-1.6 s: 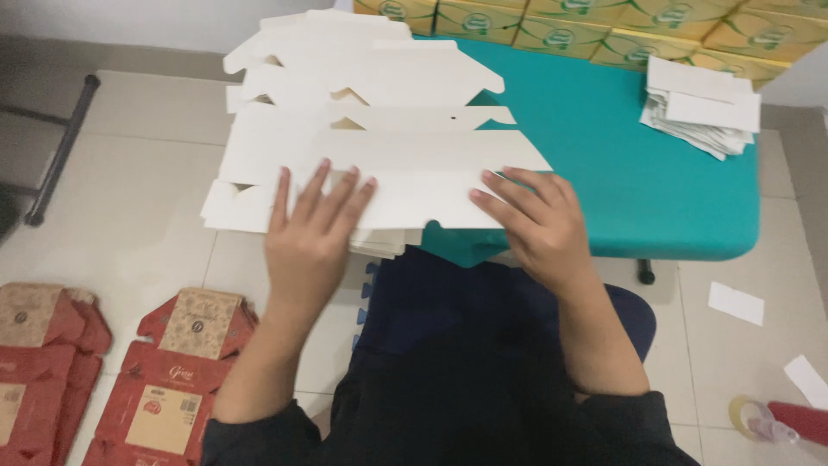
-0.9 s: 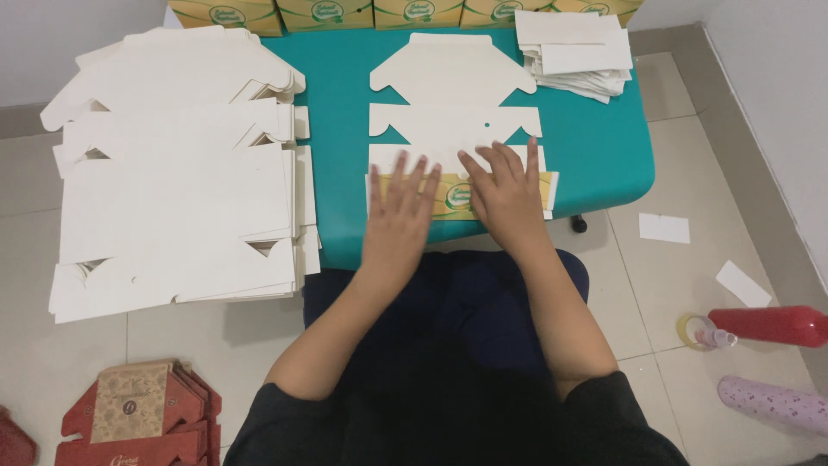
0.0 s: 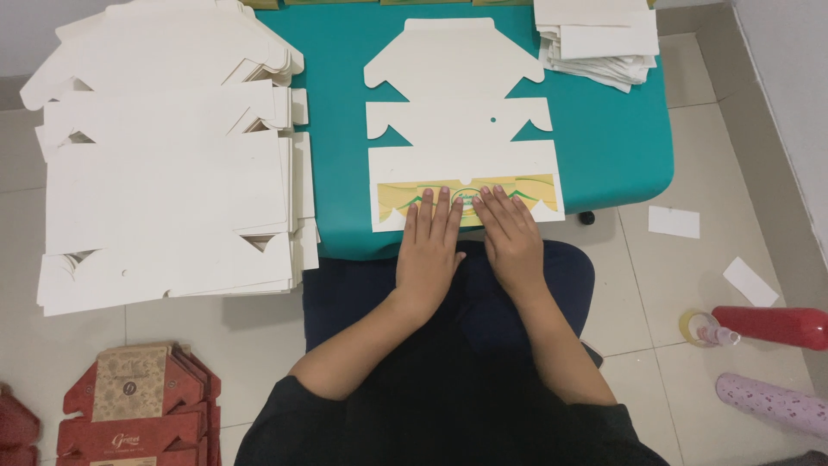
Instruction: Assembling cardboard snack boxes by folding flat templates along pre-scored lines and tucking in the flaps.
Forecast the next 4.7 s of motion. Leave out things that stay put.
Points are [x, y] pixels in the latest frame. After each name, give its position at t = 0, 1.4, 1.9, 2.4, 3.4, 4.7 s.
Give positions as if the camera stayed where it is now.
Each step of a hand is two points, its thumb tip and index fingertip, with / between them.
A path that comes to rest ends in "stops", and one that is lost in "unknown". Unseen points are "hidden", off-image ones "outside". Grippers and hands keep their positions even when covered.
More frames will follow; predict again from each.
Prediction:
yellow and white cardboard snack box: [461, 132] [472, 146] [465, 137] [467, 137] [473, 149] [464, 136]
left hand: [461, 255]/[458, 199] [465, 260]/[470, 219] [476, 248]/[459, 192] [470, 241]/[457, 193] [414, 206]/[373, 157] [454, 242]/[445, 202]
right hand: [486, 220]/[470, 196] [484, 139]/[483, 132] [485, 151]/[479, 142] [468, 200]/[460, 189] [523, 210]/[554, 181] [456, 213]/[452, 200]

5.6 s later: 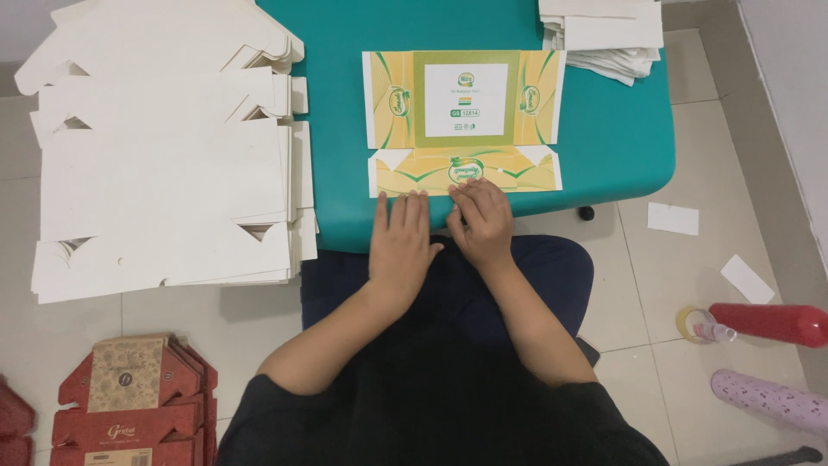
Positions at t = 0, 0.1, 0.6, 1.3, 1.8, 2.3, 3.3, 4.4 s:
yellow and white cardboard snack box: [463, 124] [464, 125] [455, 122] [732, 133] [511, 122] [500, 121] [504, 128] [500, 120]
left hand: [439, 250]/[421, 195] [436, 249]/[421, 196] [437, 265]/[426, 204] [438, 262]/[422, 202] [399, 211]/[413, 171] [384, 167]/[362, 132] [405, 212]/[408, 178] [413, 202]/[422, 174]
right hand: [455, 199]/[448, 187] [458, 199]/[450, 189] [563, 113]/[565, 94] [764, 254]/[806, 234] [484, 220]/[484, 171] [407, 225]/[413, 174] [417, 228]/[420, 183] [429, 196]/[427, 177]

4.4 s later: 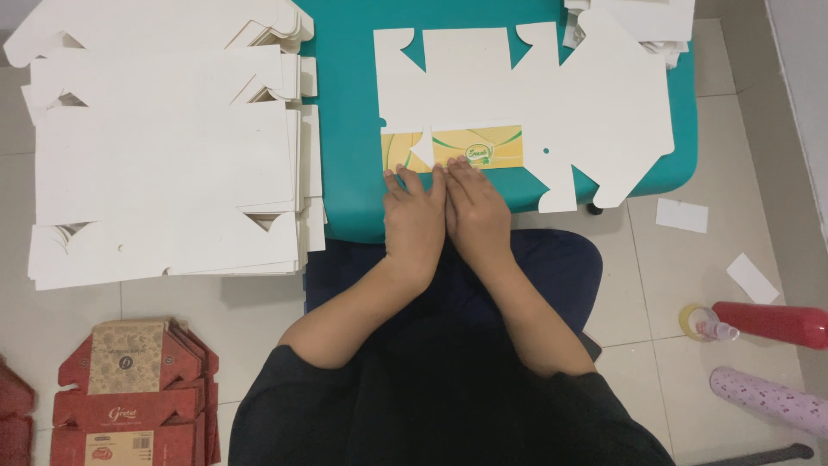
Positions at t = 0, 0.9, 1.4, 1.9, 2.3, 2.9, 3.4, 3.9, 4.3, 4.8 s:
yellow and white cardboard snack box: [521, 110] [504, 108] [499, 108] [499, 111] [498, 109] [499, 109] [495, 109] stops
left hand: [425, 193]/[436, 164] [468, 219]/[490, 176] [505, 224]/[508, 165] [495, 205]/[504, 170] [496, 211]/[497, 174] [498, 217]/[499, 171] [504, 219]/[523, 167] stops
right hand: [443, 188]/[441, 168] [481, 227]/[487, 173] [532, 163]/[565, 126] [522, 198]/[520, 171] [521, 174]/[521, 146] [535, 212]/[542, 174] [588, 173]/[624, 151] [556, 174]/[563, 154] [593, 165]/[595, 159] [600, 162]/[613, 141]

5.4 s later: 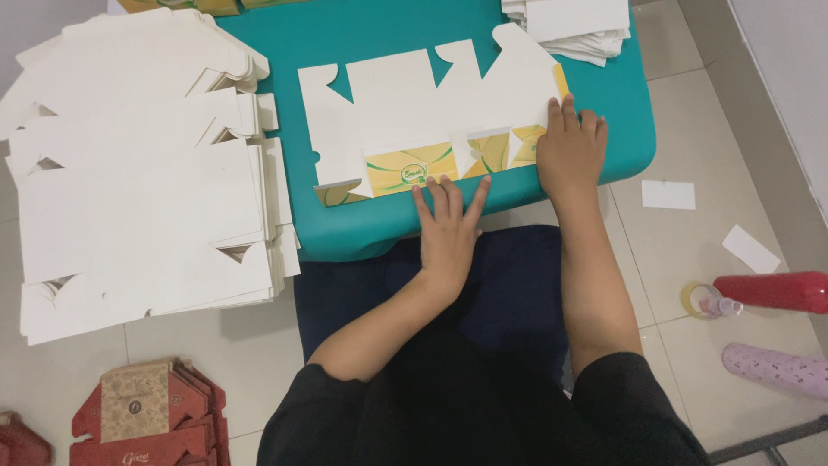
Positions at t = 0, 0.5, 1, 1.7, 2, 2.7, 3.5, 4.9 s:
yellow and white cardboard snack box: [440, 119] [430, 147] [451, 166] [454, 221] [450, 177] [463, 173] [463, 162] [467, 153]
left hand: [477, 230]/[485, 177] [512, 265]/[508, 231] [516, 258]/[534, 260] [314, 223]/[366, 221] [305, 227]/[317, 194] [389, 248]/[360, 201] [445, 241]/[393, 190] [443, 240]/[424, 188]
right hand: [551, 134]/[555, 104] [544, 227]/[550, 205] [594, 216]/[586, 194] [471, 326]/[467, 300] [411, 237]/[393, 221] [379, 231]/[369, 202] [462, 193]/[457, 166] [493, 238]/[473, 197]

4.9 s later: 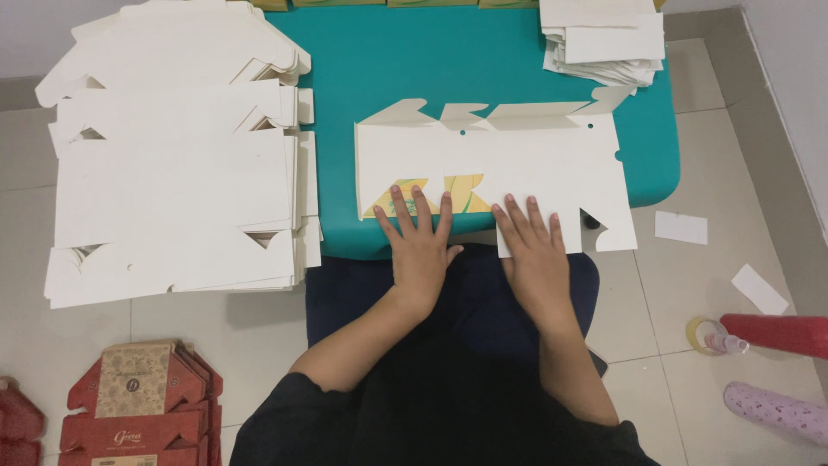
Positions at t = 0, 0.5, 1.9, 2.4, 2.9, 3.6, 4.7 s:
yellow and white cardboard snack box: [492, 162] [473, 145] [463, 146] [464, 145] [471, 144] [472, 147] [460, 140]
left hand: [459, 246]/[446, 193] [487, 250]/[471, 188] [543, 243]/[548, 181] [511, 249]/[499, 192] [547, 241]/[541, 185] [540, 245]/[556, 192] [514, 176]/[517, 166]
right hand: [510, 249]/[494, 206] [523, 214]/[503, 191] [550, 214]/[564, 178] [545, 221]/[556, 167] [587, 211]/[600, 182] [609, 192]/[620, 167] [554, 170]/[545, 161]

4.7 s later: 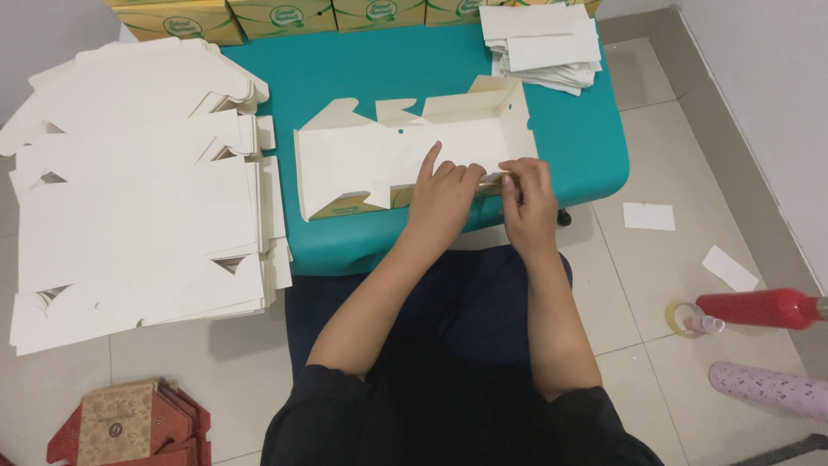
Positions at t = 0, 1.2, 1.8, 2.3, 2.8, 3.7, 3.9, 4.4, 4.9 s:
yellow and white cardboard snack box: [420, 153] [402, 136] [400, 123] [407, 137] [436, 157] [487, 136] [487, 136] [479, 141] [474, 140]
left hand: [476, 183]/[477, 173] [410, 169]/[408, 171] [440, 179]/[440, 165] [409, 211]/[413, 207] [360, 172]/[384, 158] [440, 207]/[435, 198] [442, 212]/[435, 203] [437, 203]/[428, 194] [421, 198]/[413, 186]
right hand: [511, 174]/[502, 166] [461, 185]/[464, 170] [466, 180]/[464, 174] [549, 153]/[541, 125] [468, 210]/[452, 198] [469, 202]/[456, 190] [482, 196]/[473, 188] [464, 196]/[451, 175] [453, 205]/[437, 186]

